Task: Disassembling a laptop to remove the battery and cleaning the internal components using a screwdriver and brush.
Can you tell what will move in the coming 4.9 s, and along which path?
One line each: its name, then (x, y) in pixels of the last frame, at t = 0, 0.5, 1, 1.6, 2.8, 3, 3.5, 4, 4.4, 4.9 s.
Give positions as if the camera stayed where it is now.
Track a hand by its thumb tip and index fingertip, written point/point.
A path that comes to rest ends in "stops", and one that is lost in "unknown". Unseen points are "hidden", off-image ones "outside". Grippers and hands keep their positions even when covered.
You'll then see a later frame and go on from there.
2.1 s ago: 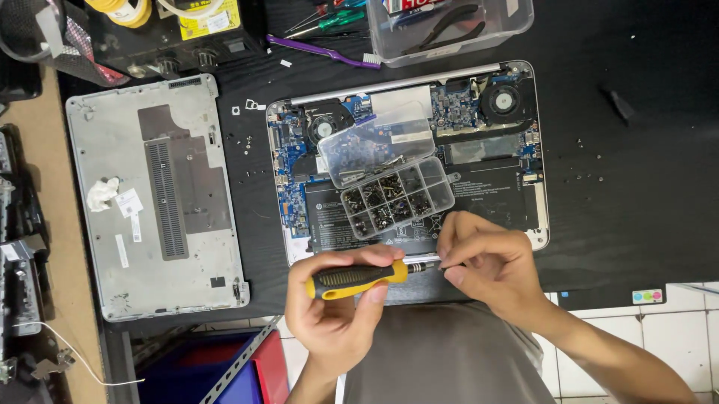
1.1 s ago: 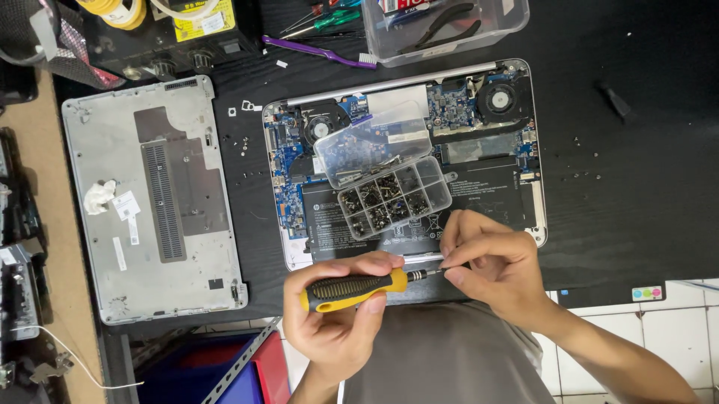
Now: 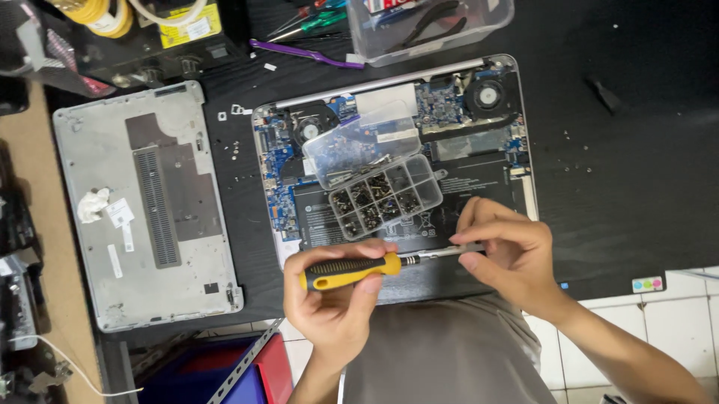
yellow and black screwdriver: (362, 269) (440, 254) (427, 246) (430, 246) (427, 247) (432, 251) (426, 262) (417, 284) (417, 288) (428, 290)
left hand: (374, 277)/(339, 260) (452, 263)/(432, 247) (441, 250)/(419, 235) (444, 249)/(421, 235) (441, 250)/(418, 235) (441, 255)/(419, 243) (433, 267)/(411, 253) (430, 292)/(400, 273) (431, 296)/(401, 278) (449, 294)/(414, 277)
right hand: (459, 256)/(452, 241) (580, 205)/(575, 203) (546, 207)/(544, 203) (545, 206)/(540, 203) (523, 228)/(522, 221) (481, 267)/(486, 235) (490, 265)/(480, 257) (498, 273)/(480, 267) (492, 269)/(479, 267) (495, 261)/(483, 260)

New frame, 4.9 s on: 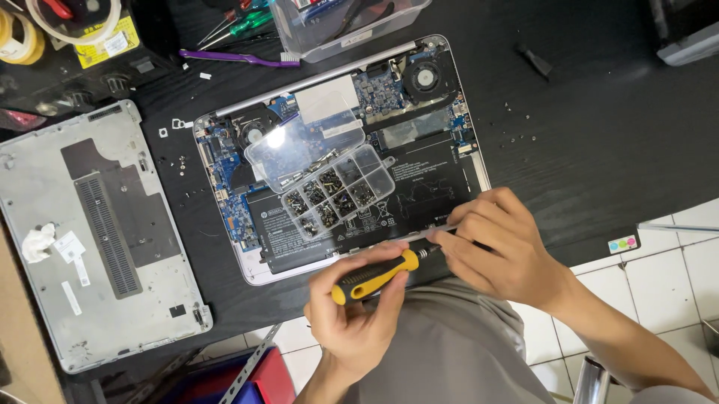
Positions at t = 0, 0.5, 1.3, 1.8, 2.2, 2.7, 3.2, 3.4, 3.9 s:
yellow and black screwdriver: (380, 275) (389, 243) (416, 235) (420, 233) (421, 233) (442, 228) (447, 228) (447, 219) (447, 221)
left hand: (402, 276)/(363, 265) (406, 245)/(381, 230) (433, 226)/(414, 216) (435, 226)/(418, 214) (437, 228)/(422, 215) (433, 232)/(446, 221) (438, 228)/(446, 217) (458, 251)/(448, 199) (460, 244)/(450, 209)
right hand: (447, 237)/(437, 239) (458, 214)/(453, 198) (453, 224)/(458, 185) (453, 224)/(458, 184) (453, 224)/(459, 185) (463, 254)/(432, 209) (447, 244)/(424, 217) (441, 243)/(434, 217) (448, 243)/(442, 216)

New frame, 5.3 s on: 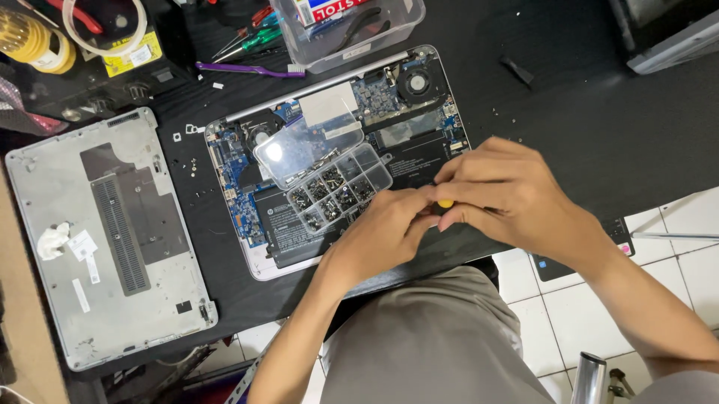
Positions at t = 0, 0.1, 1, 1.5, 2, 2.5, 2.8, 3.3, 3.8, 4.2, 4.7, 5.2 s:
yellow and black screwdriver: (443, 204) (444, 207) (390, 210) (371, 228) (390, 222) (411, 215) (411, 216) (407, 216) (431, 222) (427, 215) (448, 205) (453, 209)
left hand: (432, 216)/(443, 212) (454, 226)/(454, 201) (406, 222)/(411, 205) (393, 233)/(388, 221) (411, 224)/(408, 215) (429, 214)/(428, 206) (432, 217)/(428, 207) (428, 216)/(425, 206) (443, 218)/(439, 215) (442, 220)/(424, 220) (456, 227)/(447, 203) (452, 216)/(444, 209)
right hand: (433, 220)/(432, 200) (434, 228)/(438, 197) (440, 223)/(443, 220) (434, 215)/(444, 221) (438, 217)/(444, 216) (457, 210)/(457, 209) (455, 210)/(454, 207) (457, 210)/(456, 209) (453, 215)/(450, 203) (428, 236)/(438, 201) (446, 211)/(439, 197) (441, 227)/(439, 199)

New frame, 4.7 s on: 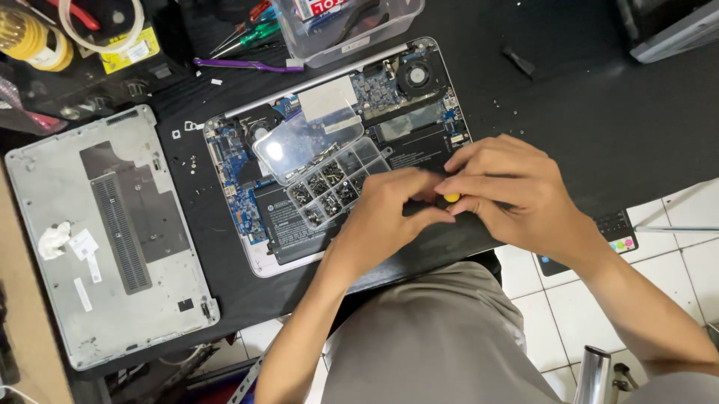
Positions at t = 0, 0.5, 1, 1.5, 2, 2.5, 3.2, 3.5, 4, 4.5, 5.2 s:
yellow and black screwdriver: (448, 199) (454, 202) (445, 205) (446, 206) (443, 213) (444, 207) (443, 214) (444, 208) (446, 211) (450, 211) (452, 213)
left hand: (457, 221)/(448, 197) (453, 209)/(445, 203) (448, 211)/(437, 208) (461, 218)/(438, 206) (456, 217)/(441, 213) (443, 212)/(437, 209) (431, 216)/(439, 221) (457, 221)/(436, 207) (463, 228)/(440, 220) (454, 212)/(441, 213) (457, 215)/(437, 211)
right hand: (447, 204)/(439, 190) (441, 220)/(439, 193) (435, 220)/(440, 199) (473, 177)/(444, 198) (434, 225)/(437, 203) (439, 215)/(437, 197) (448, 221)/(431, 204) (443, 206)/(440, 203) (457, 205)/(447, 214) (449, 208)/(445, 205) (444, 221)/(438, 206)

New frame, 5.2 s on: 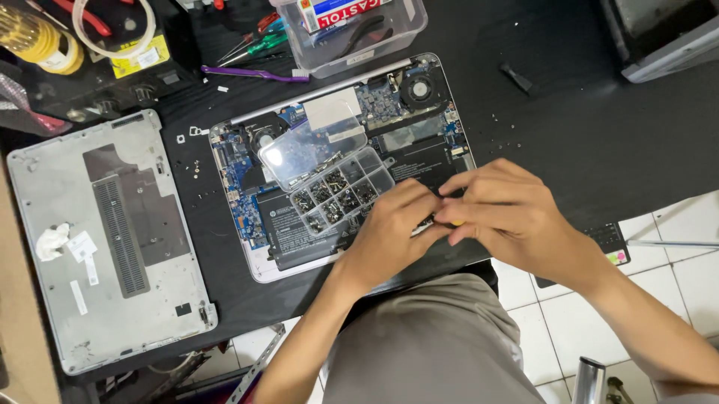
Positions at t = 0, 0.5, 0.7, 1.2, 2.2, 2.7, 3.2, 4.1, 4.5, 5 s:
yellow and black screwdriver: (453, 221) (448, 217) (451, 221) (449, 220) (445, 220) (325, 213) (275, 243) (272, 196) (298, 172) (297, 210)
clear compartment screw box: (329, 174) (329, 174) (329, 174) (329, 174) (329, 174) (329, 174) (329, 174) (327, 180) (376, 151) (502, 16)
left hand: (457, 223)/(437, 219) (462, 232)/(450, 200) (445, 225)/(461, 213) (446, 222)/(445, 217) (440, 223)/(441, 225) (353, 224)/(345, 213) (301, 243)/(298, 238) (291, 202)/(285, 196) (315, 174)/(309, 172) (319, 210)/(312, 213)
right hand: (444, 229)/(440, 214) (460, 202)/(445, 210) (451, 235)/(444, 214) (450, 246)/(433, 205) (428, 240)/(445, 219) (444, 233)/(442, 221) (451, 227)/(446, 224) (376, 165)/(368, 132) (427, 140)/(408, 120) (560, 7)/outside

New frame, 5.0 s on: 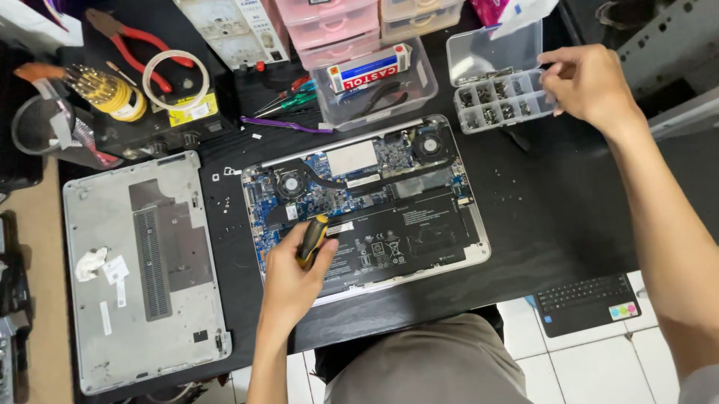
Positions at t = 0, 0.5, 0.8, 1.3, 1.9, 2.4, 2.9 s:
yellow and black screwdriver: (312, 241) (291, 257) (297, 254) (248, 258) (242, 275) (227, 279) (364, 259)
clear compartment screw box: (501, 81) (490, 79) stops
left hand: (333, 242)/(326, 245) (312, 256)/(306, 245) (319, 252)/(314, 251) (261, 255)/(256, 269) (250, 274)/(253, 256) (240, 276)/(233, 260) (360, 278)/(353, 257)
right hand: (552, 76)/(536, 67) (536, 76)/(526, 66) (531, 77)/(525, 63) (471, 134)/(464, 109) (443, 181)/(467, 123) (436, 188)/(449, 133) (378, 257)/(365, 234)

